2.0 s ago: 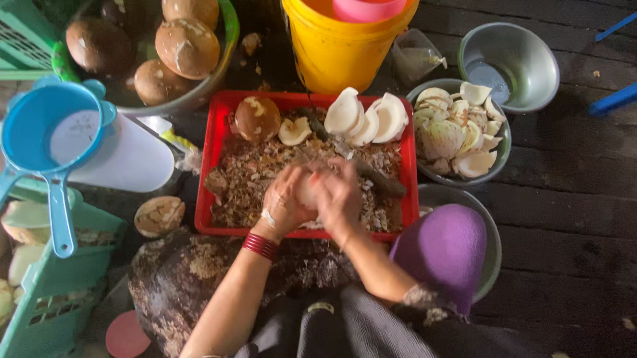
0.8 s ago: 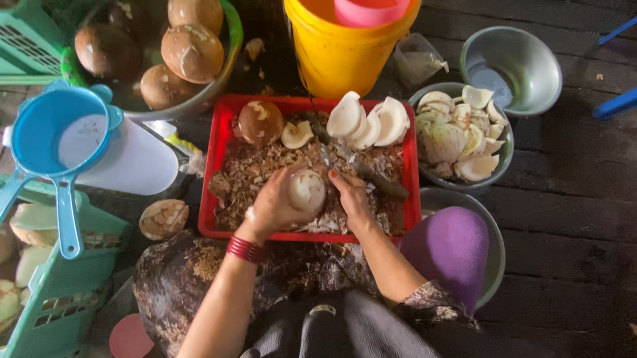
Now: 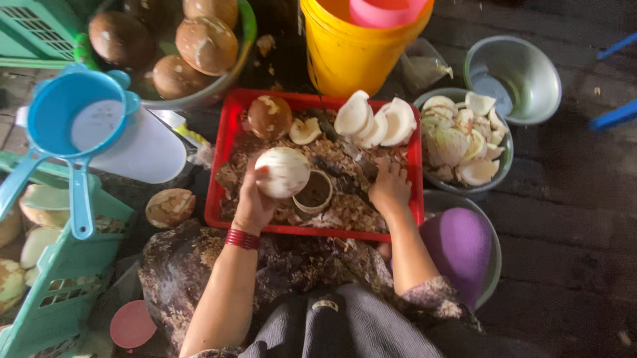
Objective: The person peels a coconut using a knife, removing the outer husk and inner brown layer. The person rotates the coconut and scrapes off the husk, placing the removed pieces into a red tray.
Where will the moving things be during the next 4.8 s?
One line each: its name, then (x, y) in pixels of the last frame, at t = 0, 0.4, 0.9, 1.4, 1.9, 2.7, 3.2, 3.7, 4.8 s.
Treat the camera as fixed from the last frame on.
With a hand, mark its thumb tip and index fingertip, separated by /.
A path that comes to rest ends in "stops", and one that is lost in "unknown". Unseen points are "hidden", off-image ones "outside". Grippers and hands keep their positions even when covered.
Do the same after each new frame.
white peeled coconut: (282, 172) (274, 173) (298, 171) (311, 182) (312, 184) (319, 181) (319, 180) (311, 181) (313, 185)
small dark-handled peeling knife: (336, 171) (336, 171) (336, 171) (336, 171) (334, 169) (340, 153) (329, 150) (330, 154) (330, 161)
left hand: (258, 169)/(272, 150) (246, 162)/(280, 155) (287, 169)/(295, 161) (328, 203)/(300, 154) (321, 200)/(310, 160) (329, 194)/(314, 160) (333, 199)/(314, 157) (322, 204)/(302, 154) (321, 200)/(308, 152)
right hand: (379, 181)/(379, 157) (357, 166)/(354, 141) (324, 174)/(313, 153) (370, 157)/(363, 149) (348, 183)/(343, 162) (332, 163)/(326, 167) (331, 170)/(330, 169) (334, 168)/(327, 169) (336, 158)/(329, 161)

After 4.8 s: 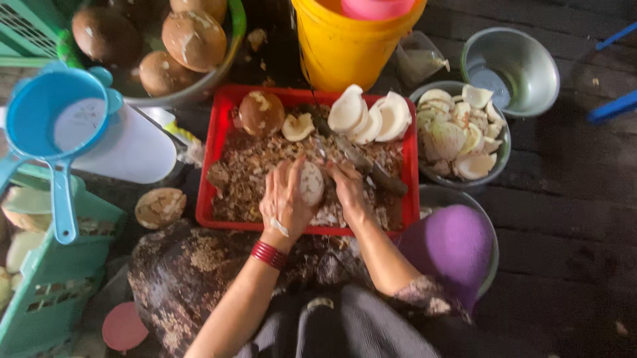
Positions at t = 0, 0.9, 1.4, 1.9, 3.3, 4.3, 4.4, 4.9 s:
white peeled coconut: (308, 184) (308, 175) (308, 189) (284, 175) (267, 181) (270, 185) (266, 185) (265, 176)
small dark-handled peeling knife: (324, 159) (319, 144) (324, 173) (329, 203) stops
large gray-handled knife: (334, 138) (334, 138) (334, 138) (332, 139) (280, 207) (280, 211) (272, 205) (282, 191)
left hand: (316, 200)/(302, 151) (317, 196)/(300, 155) (320, 208)/(307, 159) (298, 187)/(268, 152) (239, 162)/(275, 153) (219, 162)/(274, 159) (215, 162)/(272, 156) (234, 169)/(255, 161)
right hand: (331, 156)/(324, 159) (313, 161)/(313, 166) (317, 160)/(318, 160) (347, 160)/(342, 147) (303, 223)/(305, 209) (295, 223)/(299, 206) (294, 222)/(299, 207) (297, 208)/(306, 189)

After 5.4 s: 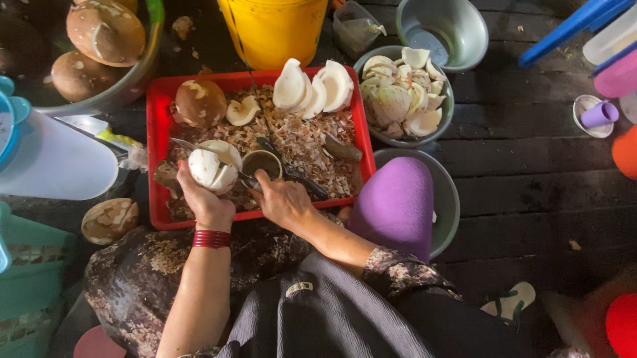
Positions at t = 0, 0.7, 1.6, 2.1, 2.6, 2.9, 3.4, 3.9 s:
white peeled coconut: (214, 166) (208, 157) (217, 157) (257, 164) (259, 172) (273, 180) (274, 172) (279, 178)
large gray-handled knife: (234, 171) (242, 140) (231, 144) (266, 138) stops
left hand: (179, 164)/(199, 152) (178, 165)/(206, 143) (224, 173)/(204, 145) (270, 184)/(251, 147) (272, 190)/(254, 154) (256, 201)/(259, 166) (239, 183)/(251, 150) (278, 183)/(271, 162)
right hand: (255, 190)/(263, 175) (269, 183)/(274, 177) (276, 180)/(283, 177) (273, 200)/(252, 152) (277, 181)/(258, 154) (300, 184)/(279, 154) (301, 162)/(294, 148) (288, 188)/(282, 153)

